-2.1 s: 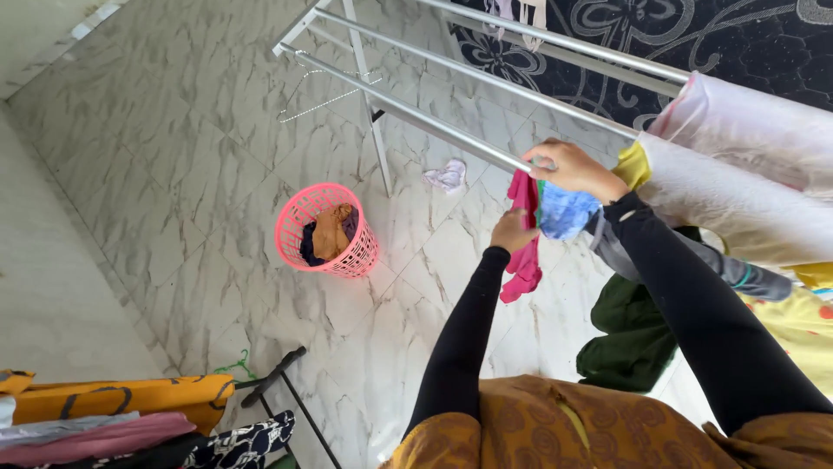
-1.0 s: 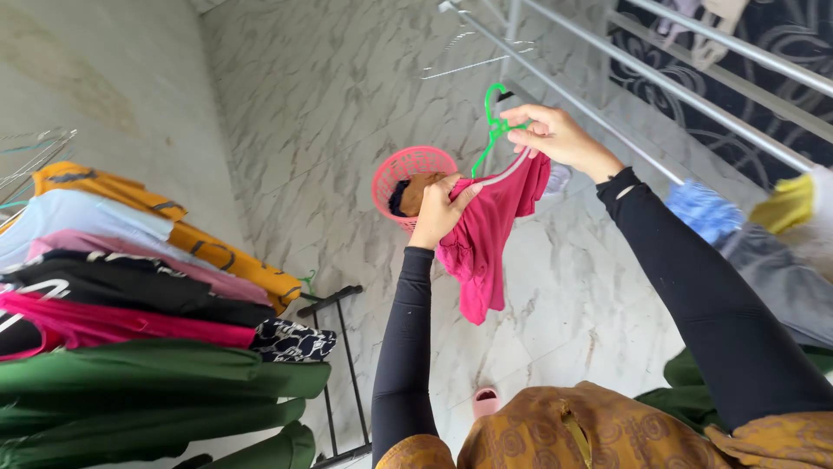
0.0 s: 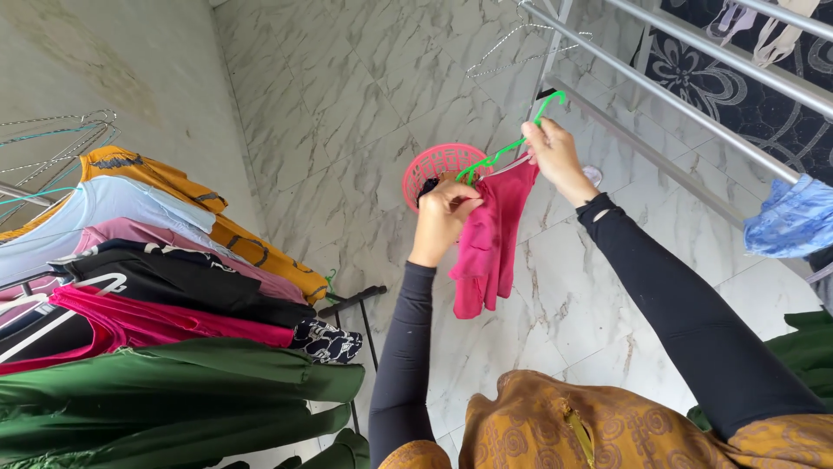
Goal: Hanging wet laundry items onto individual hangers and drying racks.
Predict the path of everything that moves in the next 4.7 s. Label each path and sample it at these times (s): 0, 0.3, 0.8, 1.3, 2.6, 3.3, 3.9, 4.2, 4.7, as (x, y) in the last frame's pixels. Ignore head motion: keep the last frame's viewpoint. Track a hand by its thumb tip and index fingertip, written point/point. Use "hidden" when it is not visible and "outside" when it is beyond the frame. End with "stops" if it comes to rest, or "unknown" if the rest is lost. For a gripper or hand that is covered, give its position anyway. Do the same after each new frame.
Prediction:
magenta garment: (489, 237) (491, 238) (477, 211) (487, 197) (472, 142) (467, 157) stops
green plastic hanger: (510, 146) (489, 148) (487, 111) (558, 14) (530, 67) (518, 39) (530, 38) stops
blue patterned garment: (790, 218) (790, 218) (790, 218) (790, 218) (790, 218) (790, 218) (790, 218) (790, 218) (778, 178)
left hand: (476, 201)/(472, 194) (477, 178)/(474, 175) (455, 144)/(450, 153) (475, 129)/(469, 130) (500, 93)/(492, 77) (475, 97)/(465, 88) (571, 103)/(570, 83) (660, 156)/(664, 136) (790, 181)/(758, 143)
right hand: (527, 124)/(527, 134) (515, 127)/(513, 142) (504, 96)/(513, 108) (583, 16)/(565, 37) (546, 38)/(545, 53) (513, 43)/(536, 23) (595, 88)/(623, 42) (689, 127)/(724, 82) (820, 203)/outside

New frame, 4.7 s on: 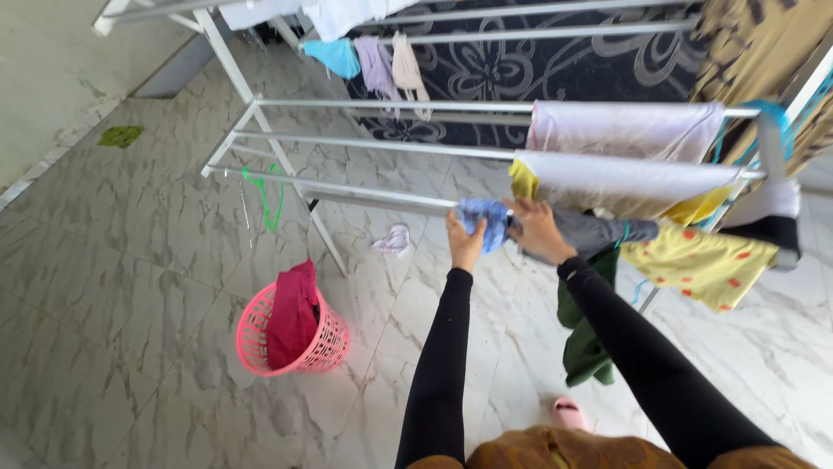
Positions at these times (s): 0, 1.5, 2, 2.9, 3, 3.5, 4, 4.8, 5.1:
blue patterned garment: (483, 221) (448, 224) (436, 216) (326, 361) (313, 382) (258, 375) (299, 355) stops
grey garment: (586, 232) (517, 240) (501, 232) (341, 324) (336, 346) (281, 335) (296, 326) stops
white and yellow cloth: (618, 185) (618, 185) (618, 185) (618, 185) (618, 185) (618, 185) (618, 185) (610, 193) (582, 176)
left hand: (487, 223)/(454, 208) (512, 204)/(499, 198) (496, 193)/(481, 189) (288, 338)/(283, 349) (280, 355)/(276, 368) (222, 348)/(215, 362) (345, 243)/(342, 236) (562, 187)/(544, 159) (595, 151)/(540, 116)
right hand: (508, 233)/(503, 198) (569, 233)/(566, 230) (588, 249)/(586, 248) (535, 275)/(529, 260) (508, 287)/(499, 270) (421, 333)/(416, 319) (493, 227)/(493, 215) (592, 162)/(589, 160) (581, 133)/(572, 126)

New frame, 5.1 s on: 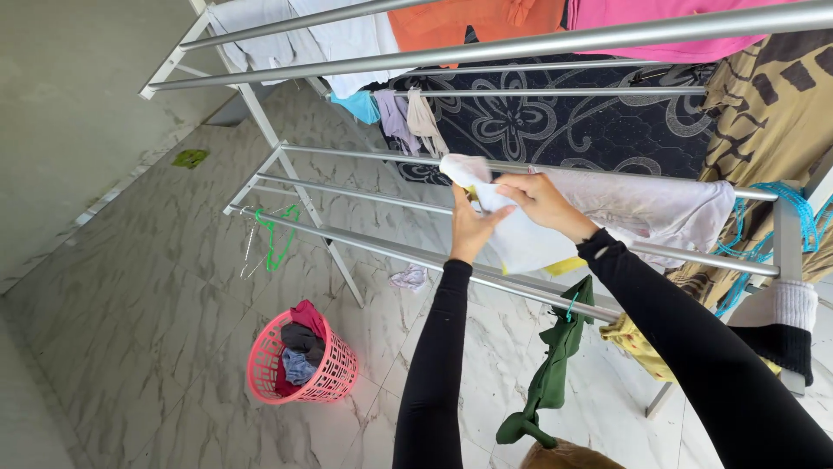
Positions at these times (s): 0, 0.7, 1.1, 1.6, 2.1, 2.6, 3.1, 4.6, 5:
white and yellow cloth: (514, 228) (381, 261) (374, 262) (344, 339) (272, 411) (267, 380) stops
pale pink-white cloth: (644, 208) (612, 204) (499, 160) (311, 296) (196, 362) (196, 349) (196, 349) hidden hidden
dark green garment: (551, 365) (551, 365) (551, 365) (551, 365) (551, 365) (551, 365) (551, 365) (439, 438) outside
teal wire hanger: (571, 306) (571, 306) (571, 306) hidden hidden hidden hidden (391, 336) (301, 380)
left hand: (512, 209)/(463, 173) (323, 248)/(319, 242) (302, 258)/(295, 252) (250, 313)/(244, 303) (204, 376)/(183, 366) (233, 319)/(206, 306) (346, 318)/(330, 298) (386, 418)/(378, 416) outside
right hand: (502, 189)/(497, 182) (567, 170)/(568, 167) (483, 144)/(488, 150) (271, 336)/(264, 331) (248, 374)/(240, 371) (275, 345)/(271, 339) (340, 330)/(334, 316) (387, 396)/(369, 368) outside

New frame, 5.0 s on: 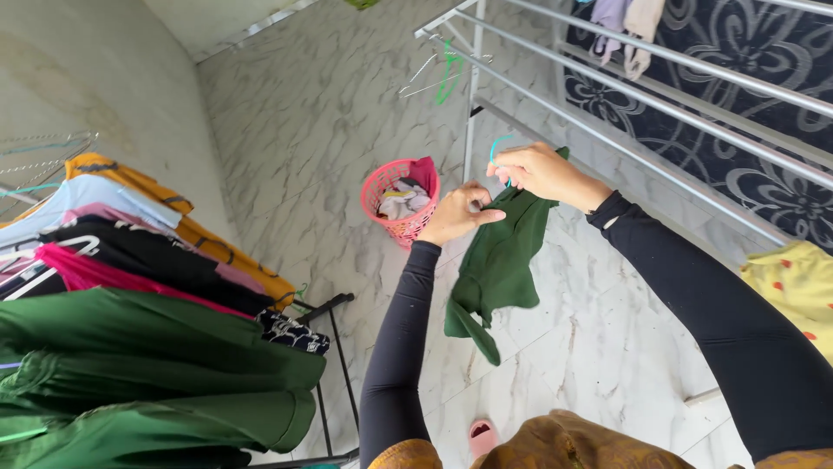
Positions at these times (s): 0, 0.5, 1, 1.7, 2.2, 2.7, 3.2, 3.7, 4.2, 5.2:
dark green garment: (501, 258) (477, 239) (475, 244) (412, 283) (407, 224) (396, 129) (409, 209) stops
teal wire hanger: (502, 167) (471, 169) (489, 99) (466, 187) (489, 175) (495, 115) (481, 89) (483, 120) (458, 137) hidden
left hand: (501, 212)/(486, 208) (426, 226)/(418, 219) (413, 224)/(406, 218) (390, 212)/(397, 205) (384, 154)/(382, 150) (370, 63)/(358, 54) (405, 138)/(406, 136) (390, 157)/(391, 155) (312, 200)/(310, 200) (174, 280)/(155, 275)
right hand: (507, 171)/(495, 171) (481, 141)/(475, 142) (523, 113)/(519, 111) (495, 127)/(489, 127) (510, 133)/(503, 122) (496, 91)/(493, 86) (487, 68)/(485, 66) (488, 89)/(487, 89) (423, 109)/(423, 100) (191, 207)/(178, 201)

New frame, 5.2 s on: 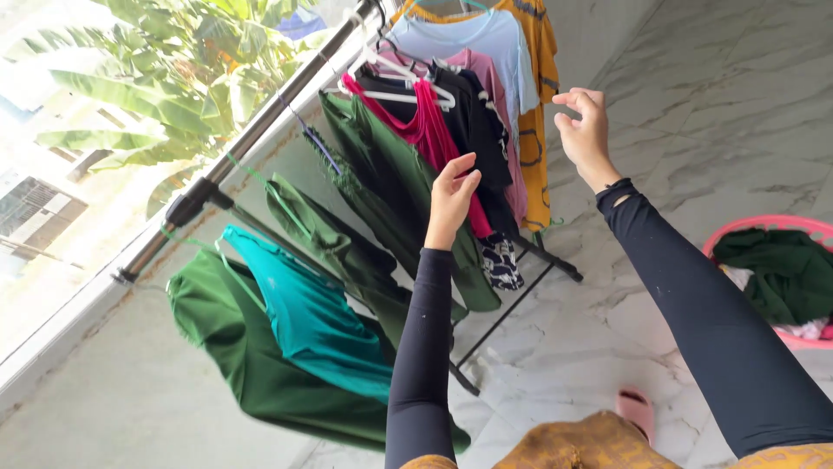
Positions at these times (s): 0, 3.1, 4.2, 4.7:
orange patterned shirt: (534, 111) (573, 175) (539, 183) (548, 195)
left hand: (478, 174)/(473, 155) (546, 49)/(498, 55) (418, 100)/(419, 111) (484, 98)/(481, 95)

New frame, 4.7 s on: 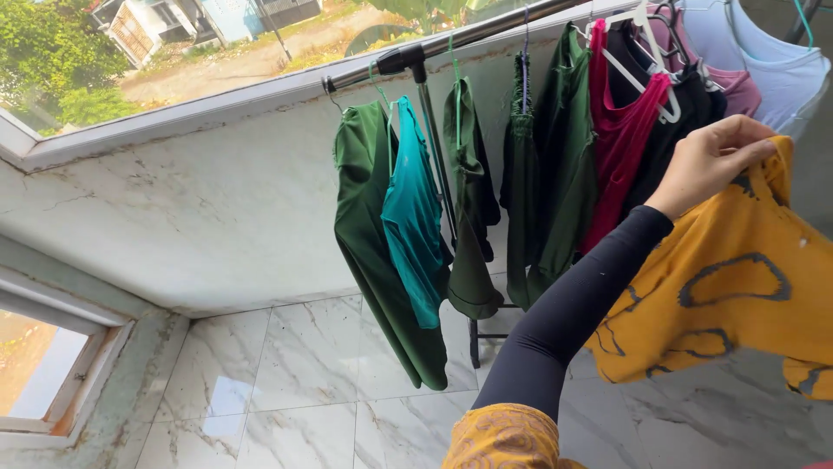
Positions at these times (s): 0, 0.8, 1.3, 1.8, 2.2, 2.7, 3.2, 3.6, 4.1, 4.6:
orange patterned shirt: (722, 280) (753, 315) (760, 304) (786, 267) (803, 246) (818, 246) outside outside outside outside
left hand: (762, 143)/(760, 138) outside (829, 146)/(831, 140) outside outside outside outside outside outside outside

